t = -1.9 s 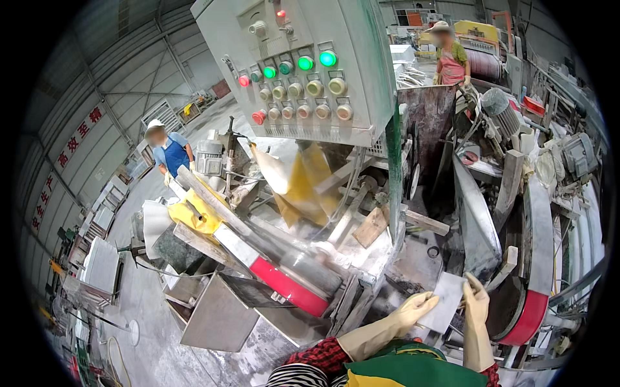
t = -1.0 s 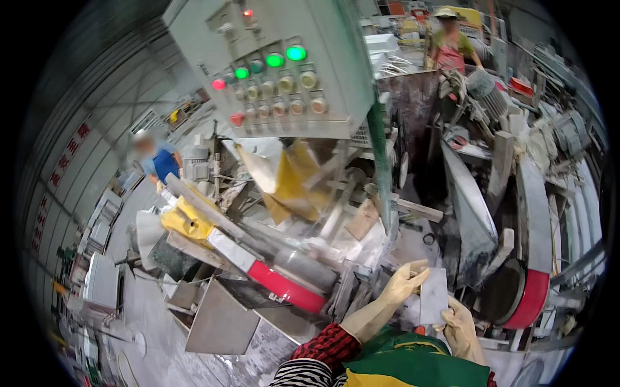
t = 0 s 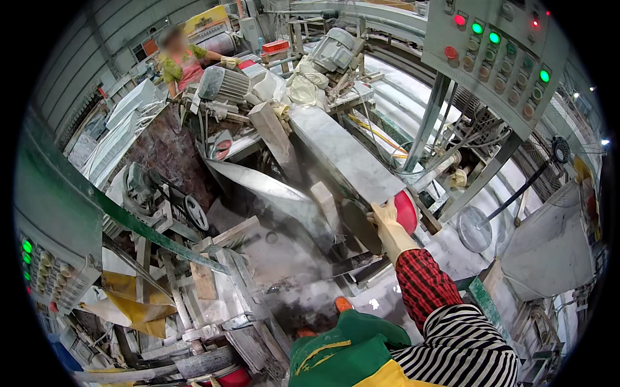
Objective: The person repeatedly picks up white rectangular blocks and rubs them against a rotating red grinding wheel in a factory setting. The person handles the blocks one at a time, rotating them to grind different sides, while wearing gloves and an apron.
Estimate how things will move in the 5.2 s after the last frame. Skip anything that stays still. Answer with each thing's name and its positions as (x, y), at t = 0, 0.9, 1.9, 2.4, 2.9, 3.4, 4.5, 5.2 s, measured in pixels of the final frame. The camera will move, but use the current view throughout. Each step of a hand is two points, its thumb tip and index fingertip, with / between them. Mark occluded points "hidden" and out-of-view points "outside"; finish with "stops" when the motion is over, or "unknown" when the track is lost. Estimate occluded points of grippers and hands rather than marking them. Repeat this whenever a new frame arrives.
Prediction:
white rectangular stone tile: hidden outside (185, 386) (280, 297) (294, 299) (288, 293) (325, 260) (386, 192)
left hand: (212, 377)/(190, 381) (186, 383)/outside (205, 373)/(186, 375) (288, 313)/(255, 287) (290, 305)/(292, 292) (284, 306)/(285, 292) (318, 313)/(313, 292) (285, 326)/(284, 318)
right hand: (372, 202)/(382, 194) (375, 254)/(372, 248) (332, 302)/(327, 295) (285, 299)/(278, 274) (302, 262)/(299, 266) (306, 310)/(295, 294) (335, 279)/(328, 256) (378, 208)/(393, 196)

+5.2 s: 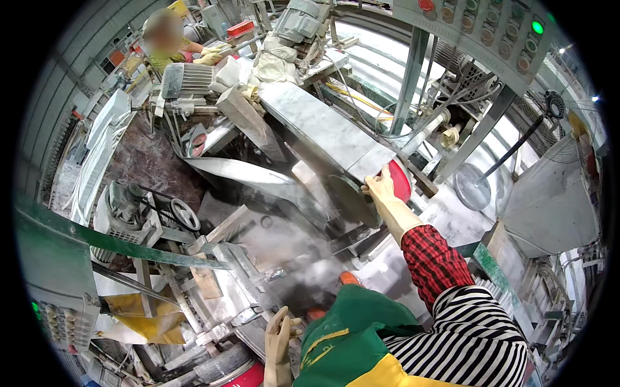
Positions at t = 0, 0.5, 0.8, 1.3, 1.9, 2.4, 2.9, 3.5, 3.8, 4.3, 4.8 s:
white rectangular stone tile: outside outside outside outside outside outside (218, 353) (269, 330) (275, 323) (280, 322) (311, 275)
left hand: (287, 318)/(286, 309) (291, 316)/(289, 306) (230, 344)/(234, 334) (208, 326)/(205, 310) (204, 355)/(200, 361) (207, 381)/outside (260, 344)/(226, 347) (286, 325)/(284, 299) (288, 319)/(286, 293) (288, 299)/(268, 267) (326, 298)/(297, 267)
right hand: (367, 179)/(382, 164) (365, 172)/(372, 171) (360, 208)/(369, 187) (252, 361)/(262, 353) (299, 323)/(302, 318) (329, 283)/(323, 280) (277, 317)/(269, 306) (292, 293)/(292, 290) (290, 274)/(294, 274) (313, 304)/(296, 282) (332, 271)/(320, 252)

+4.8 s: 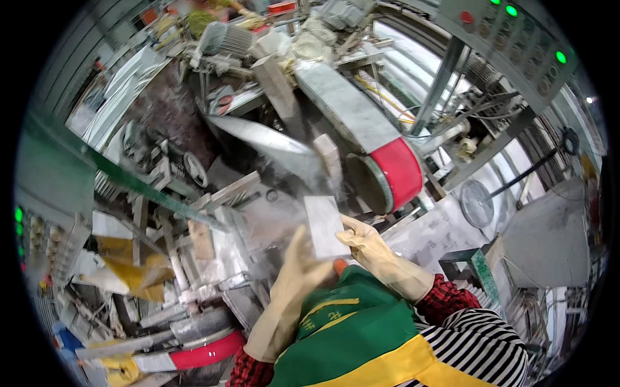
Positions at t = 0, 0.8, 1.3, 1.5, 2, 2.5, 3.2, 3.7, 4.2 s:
white rectangular stone tile: (326, 226) (392, 149) (400, 143) (399, 142) (378, 156) (378, 156) hidden hidden hidden
white rectangular stone tile: (157, 362) (157, 362) (157, 362) (157, 362) (159, 364) (173, 368) (239, 294) (253, 284) (230, 311)
left hand: (328, 265)/(304, 231) (288, 284)/(277, 268) (260, 305)/(253, 294) (210, 329)/(198, 332) (177, 343)/(164, 358) (194, 346)/(178, 353) (253, 281)/(239, 268) (244, 286)/(256, 269) (243, 289)/(245, 277)
right hand: (341, 236)/(329, 219) (388, 169)/(395, 168) (409, 148)/(402, 147) (406, 150)/(404, 142) (332, 211)/(327, 196) (310, 244)/(303, 231) (268, 268)/(259, 247) (253, 219)/(258, 216) (253, 290)/(247, 264)

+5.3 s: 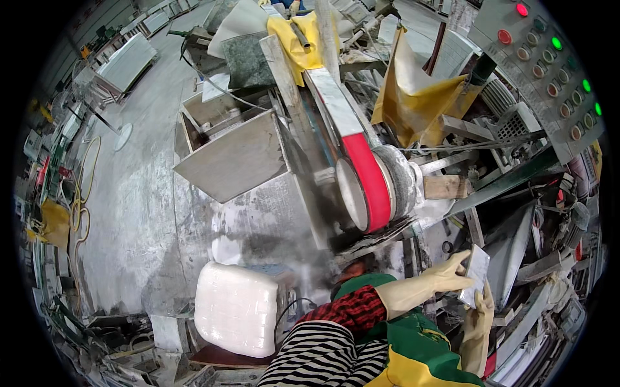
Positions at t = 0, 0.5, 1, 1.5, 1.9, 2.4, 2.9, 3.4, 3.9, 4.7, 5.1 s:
white rectangular stone tile: (475, 276) (471, 270) (464, 263) (463, 263) (457, 258) (459, 255) (475, 264) (479, 271) (497, 273) (499, 294) (506, 302)
left hand: (471, 283)/(468, 252) (463, 281)/(464, 270) (458, 254)/(458, 259) (455, 255)/(454, 259) (446, 250)/(435, 253) (439, 241)/(444, 248) (458, 246)/(459, 254) (467, 254)/(463, 262) (444, 187)/(434, 169) (381, 172)/(367, 149) (362, 156)/(343, 135)
right hand: (477, 292)/(481, 275) (480, 282)/(482, 260) (477, 271)/(484, 256) (474, 267)/(492, 244) (480, 249)/(479, 238) (480, 257)/(475, 244) (485, 269)/(483, 256) (496, 274)/(505, 258) (489, 289)/(488, 285) (478, 303)/(483, 307) (491, 311)/(495, 302)

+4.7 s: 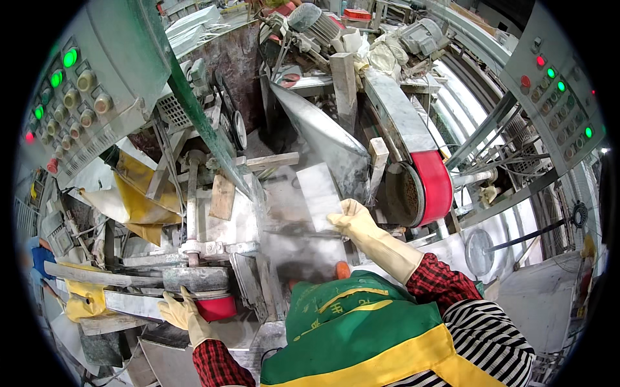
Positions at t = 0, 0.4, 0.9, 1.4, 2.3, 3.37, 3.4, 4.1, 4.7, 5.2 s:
white rectangular stone tile: (321, 197) (331, 193) (345, 189) (423, 163) (423, 148) (423, 148) (423, 148) (423, 148) (423, 148) hidden
white rectangular stone tile: (155, 309) (155, 309) (152, 311) (178, 291) (303, 200) (339, 201) (340, 198) (421, 158) (429, 155) (436, 152)
left hand: (183, 289)/(164, 294) (170, 298)/(155, 307) (171, 299)/(155, 306) (185, 308)/(165, 306) (311, 244)/(284, 209) (328, 228)/(314, 204) (329, 228)/(312, 203) (351, 252)/(340, 223) (277, 257)/(268, 247) (178, 282)/(161, 281)
right hand: (329, 218)/(339, 208) (339, 211)/(338, 190) (365, 203)/(349, 197) (412, 175)/(421, 169) (370, 172)/(371, 159) (346, 234)/(339, 210) (348, 234)/(338, 211) (402, 188)/(404, 180) (423, 176)/(430, 171) (394, 207)/(394, 200)

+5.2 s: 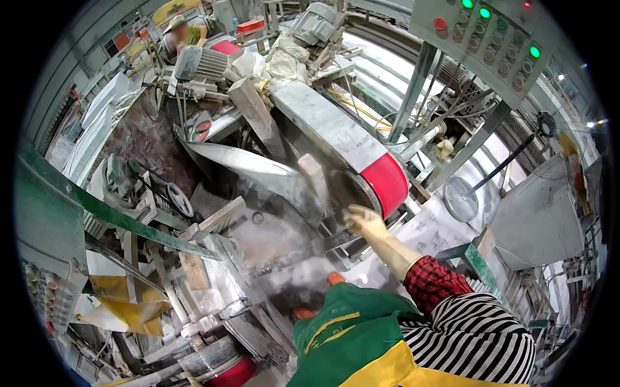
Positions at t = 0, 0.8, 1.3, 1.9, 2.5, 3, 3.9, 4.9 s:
white rectangular stone tile: hidden hidden (306, 268) (296, 263) (308, 264) (316, 263) (320, 248) (371, 154)
left hand: (194, 362)/(181, 367) (246, 329)/(220, 321) (297, 278)/(301, 265) (290, 272)/(295, 263) (303, 270)/(297, 248) (301, 256)/(297, 237) (318, 274)/(319, 260) (248, 324)/(238, 315)
right hand: (351, 216)/(350, 206) (283, 284)/(274, 272) (314, 276)/(298, 253) (317, 278)/(313, 257) (330, 274)/(314, 253) (339, 275)/(321, 255) (342, 280)/(323, 245) (365, 170)/(376, 159)

